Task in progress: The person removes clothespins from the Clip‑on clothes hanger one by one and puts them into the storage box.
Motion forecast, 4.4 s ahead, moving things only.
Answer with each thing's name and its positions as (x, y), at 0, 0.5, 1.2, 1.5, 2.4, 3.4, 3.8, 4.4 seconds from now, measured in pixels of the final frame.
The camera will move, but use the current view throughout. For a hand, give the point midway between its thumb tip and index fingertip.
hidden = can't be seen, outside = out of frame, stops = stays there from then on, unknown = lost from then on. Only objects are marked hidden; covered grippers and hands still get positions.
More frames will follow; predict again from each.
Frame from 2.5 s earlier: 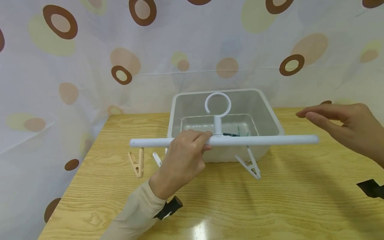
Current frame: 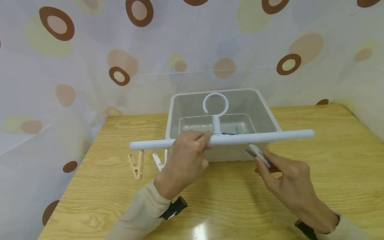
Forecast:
gray clothespin: (259, 155) (267, 157) (268, 164) (271, 161) (282, 141) (265, 98) (247, 92) (220, 87)
right hand: (258, 155) (268, 160) (268, 168) (272, 166) (283, 149) (266, 109) (252, 102) (230, 97)

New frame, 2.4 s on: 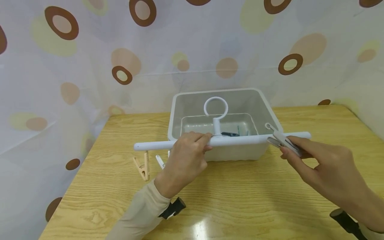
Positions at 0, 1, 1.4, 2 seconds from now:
gray clothespin: (283, 141) (266, 98) (249, 91) (221, 87)
right hand: (284, 149) (268, 109) (253, 102) (231, 96)

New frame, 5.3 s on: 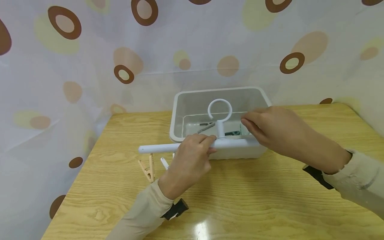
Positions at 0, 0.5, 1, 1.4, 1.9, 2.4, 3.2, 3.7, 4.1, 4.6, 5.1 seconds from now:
white clip-on clothes hanger: (222, 143) (226, 140) (228, 142) (228, 142) (233, 137) (238, 133) (239, 137) (239, 137) (240, 136) (246, 137) (250, 141)
pink clothespin: hidden hidden hidden hidden hidden (205, 154) (204, 154) (197, 148) (203, 153) (212, 159) (212, 154)
white clothespin: (165, 164) (169, 162) (170, 164) (171, 164) (175, 158) (179, 153) (174, 152) (180, 151) (182, 153) (186, 155) (190, 151)
left hand: (218, 143) (222, 142) (224, 142) (224, 142) (212, 145) (213, 169) (215, 162) (203, 160) (205, 164) (211, 169) (209, 162)
right hand: (247, 125) (240, 136) (241, 141) (242, 145) (248, 139) (254, 135) (254, 142) (255, 142) (255, 138) (260, 138) (264, 143)

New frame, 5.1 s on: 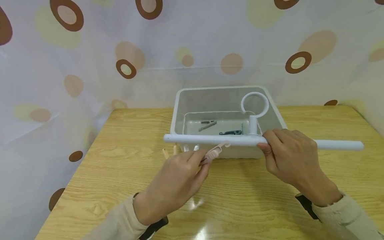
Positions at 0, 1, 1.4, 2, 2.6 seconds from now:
white clip-on clothes hanger: (253, 141) (256, 148) (259, 151) (263, 151) (263, 152)
pink clothespin: (214, 153) (203, 114) (206, 91) (216, 77) (233, 88)
white clothespin: (191, 149) (195, 168) (199, 173) (203, 174) (202, 177)
left hand: (211, 161) (200, 126) (200, 103) (213, 82) (228, 92)
right hand: (267, 143) (270, 148) (273, 151) (277, 152) (279, 155)

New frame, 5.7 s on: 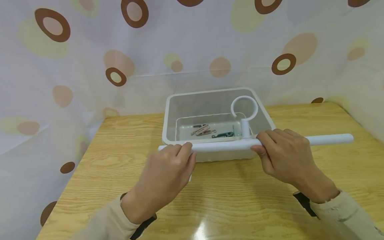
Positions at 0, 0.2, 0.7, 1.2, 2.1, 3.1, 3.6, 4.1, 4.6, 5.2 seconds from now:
white clothespin: (190, 178) (191, 156) (186, 164) (188, 167) (196, 170) (184, 160) (181, 159) (181, 157) (184, 164) (186, 168)
left hand: (195, 155) (195, 161) (193, 170) (199, 174) (206, 167) (190, 166) (187, 163) (185, 162) (188, 168) (189, 174)
right hand: (261, 145) (261, 144) (261, 143) (260, 144) (259, 144) (257, 147) (253, 146) (254, 143) (257, 142) (260, 141)

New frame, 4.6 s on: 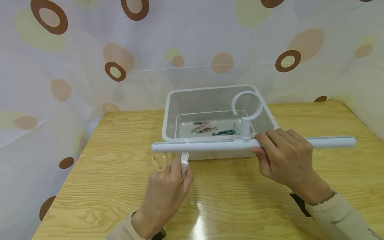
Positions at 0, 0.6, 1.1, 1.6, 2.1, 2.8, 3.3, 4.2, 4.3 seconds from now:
white clip-on clothes hanger: (245, 144) (249, 140) (250, 144) (251, 147) (255, 150) (264, 154) (264, 155) stops
white clothespin: (184, 163) (186, 167) (182, 163) (181, 159) (182, 135) (185, 119) (197, 104) (213, 98) (216, 98)
left hand: (188, 168) (190, 174) (186, 171) (184, 164) (181, 146) (186, 128) (195, 112) (211, 100) (213, 98)
right hand: (260, 143) (263, 142) (263, 145) (264, 147) (268, 149) (278, 155) (277, 156) stops

